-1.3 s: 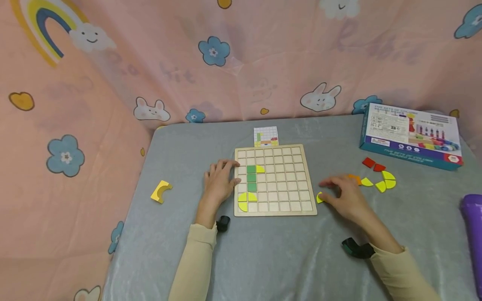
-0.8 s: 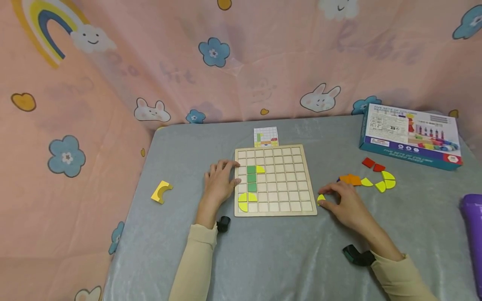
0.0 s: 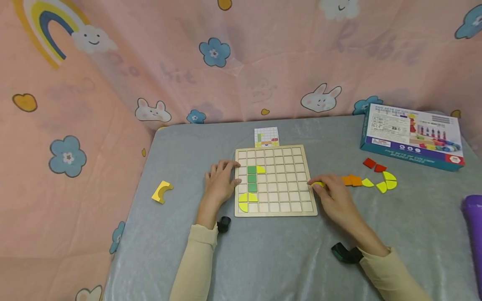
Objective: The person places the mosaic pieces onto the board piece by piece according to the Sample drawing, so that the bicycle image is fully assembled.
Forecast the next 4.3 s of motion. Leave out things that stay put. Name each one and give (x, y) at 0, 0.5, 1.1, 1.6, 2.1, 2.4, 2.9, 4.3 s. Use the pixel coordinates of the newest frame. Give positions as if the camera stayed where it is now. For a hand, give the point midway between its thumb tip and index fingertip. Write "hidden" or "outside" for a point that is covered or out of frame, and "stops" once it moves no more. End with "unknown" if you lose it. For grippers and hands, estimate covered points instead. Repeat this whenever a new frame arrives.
yellow quarter-circle tile: (318, 184) (276, 198) (254, 207) stops
orange square tile: (346, 181) (346, 181) (346, 181) (346, 181) (346, 181) (346, 181) (345, 181) (305, 184)
right hand: (316, 184) (281, 197) (261, 205) (260, 204) (279, 193) (307, 187) (341, 182) (309, 185)

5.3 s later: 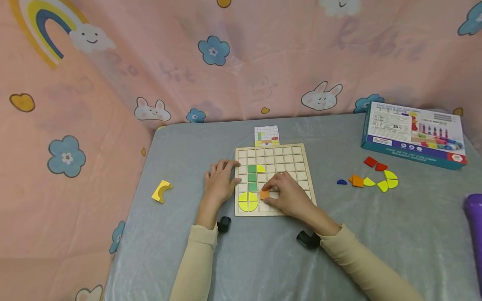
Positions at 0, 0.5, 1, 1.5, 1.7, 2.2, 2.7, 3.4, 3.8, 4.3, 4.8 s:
orange square tile: (353, 181) (353, 181) (353, 181) (353, 181) (353, 181) (353, 180) (349, 178) (290, 192) (274, 196) stops
orange square tile: (359, 181) (359, 181) (359, 181) (359, 181) (359, 181) (359, 181) (354, 177) (292, 190) (278, 195) (278, 195) (311, 178)
right hand: (270, 196) (269, 197) (296, 187) (329, 182) (346, 180) (358, 180) (354, 176) (296, 191) (282, 196) (282, 196) (310, 178)

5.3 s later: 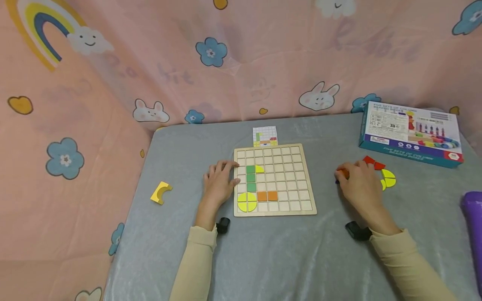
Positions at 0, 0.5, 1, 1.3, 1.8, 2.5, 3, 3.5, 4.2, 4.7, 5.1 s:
orange square tile: (343, 173) (340, 175) (309, 179) (294, 186) (283, 194) stops
blue semicircle tile: (340, 181) (340, 181) (340, 181) (340, 181) (340, 181) (340, 181) (340, 181) (339, 182) (308, 185) (277, 203) (272, 203)
right hand: (342, 173) (342, 176) (310, 180) (295, 186) (284, 196) (307, 187) (340, 181) (341, 182) (310, 188) (284, 203) (279, 204)

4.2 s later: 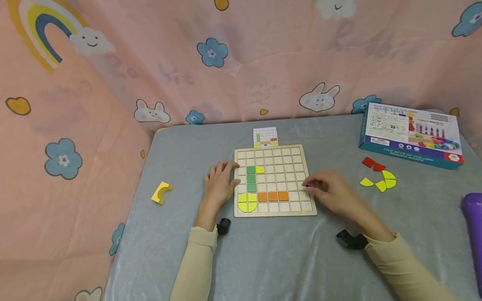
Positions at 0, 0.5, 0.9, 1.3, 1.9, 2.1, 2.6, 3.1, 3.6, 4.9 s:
blue semicircle tile: (308, 186) (278, 204) (272, 204) stops
yellow quarter-circle tile: (366, 182) (366, 182) (366, 182) (366, 182) (366, 182) (366, 182) (366, 182) (366, 182) (352, 182) (293, 197)
right hand: (310, 189) (285, 204) (279, 205) (279, 204) (280, 204) (282, 202) (326, 184) (365, 180) (353, 181) (299, 194)

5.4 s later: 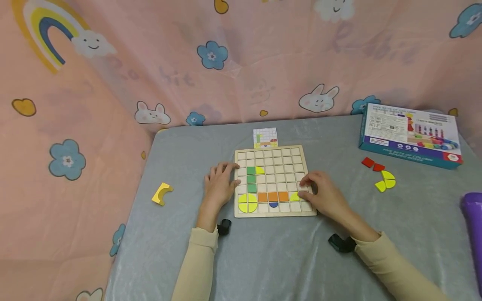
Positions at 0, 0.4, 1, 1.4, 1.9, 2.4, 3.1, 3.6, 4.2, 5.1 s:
yellow quarter-circle tile: (381, 186) (381, 186) (381, 185) (375, 186) (341, 185) (308, 194) (303, 195) stops
yellow quarter-circle tile: (388, 175) (388, 175) (388, 175) (388, 175) (388, 175) (388, 175) (388, 175) (388, 175) (388, 175) (367, 183)
right hand: (306, 189) (340, 181) (382, 185) (377, 185) (344, 185) (312, 191) (308, 193) (344, 184) (386, 178) (365, 183)

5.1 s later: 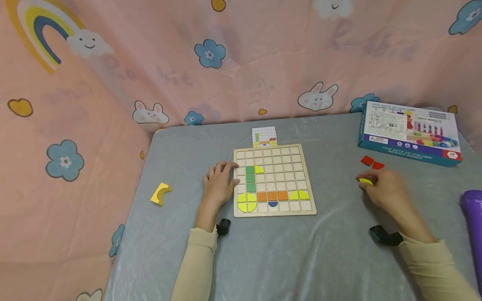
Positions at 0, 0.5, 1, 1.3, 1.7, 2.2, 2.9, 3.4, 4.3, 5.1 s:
yellow quarter-circle tile: (366, 181) (330, 186) (302, 204) (294, 205) stops
yellow quarter-circle tile: (392, 185) (392, 185) (392, 185) (392, 185) (392, 185) (392, 185) (392, 185) (391, 184) (310, 202) (304, 204)
right hand: (364, 182) (328, 186) (307, 202) (300, 205) (301, 203) (328, 192) (386, 181) (392, 184) (314, 200) (310, 200)

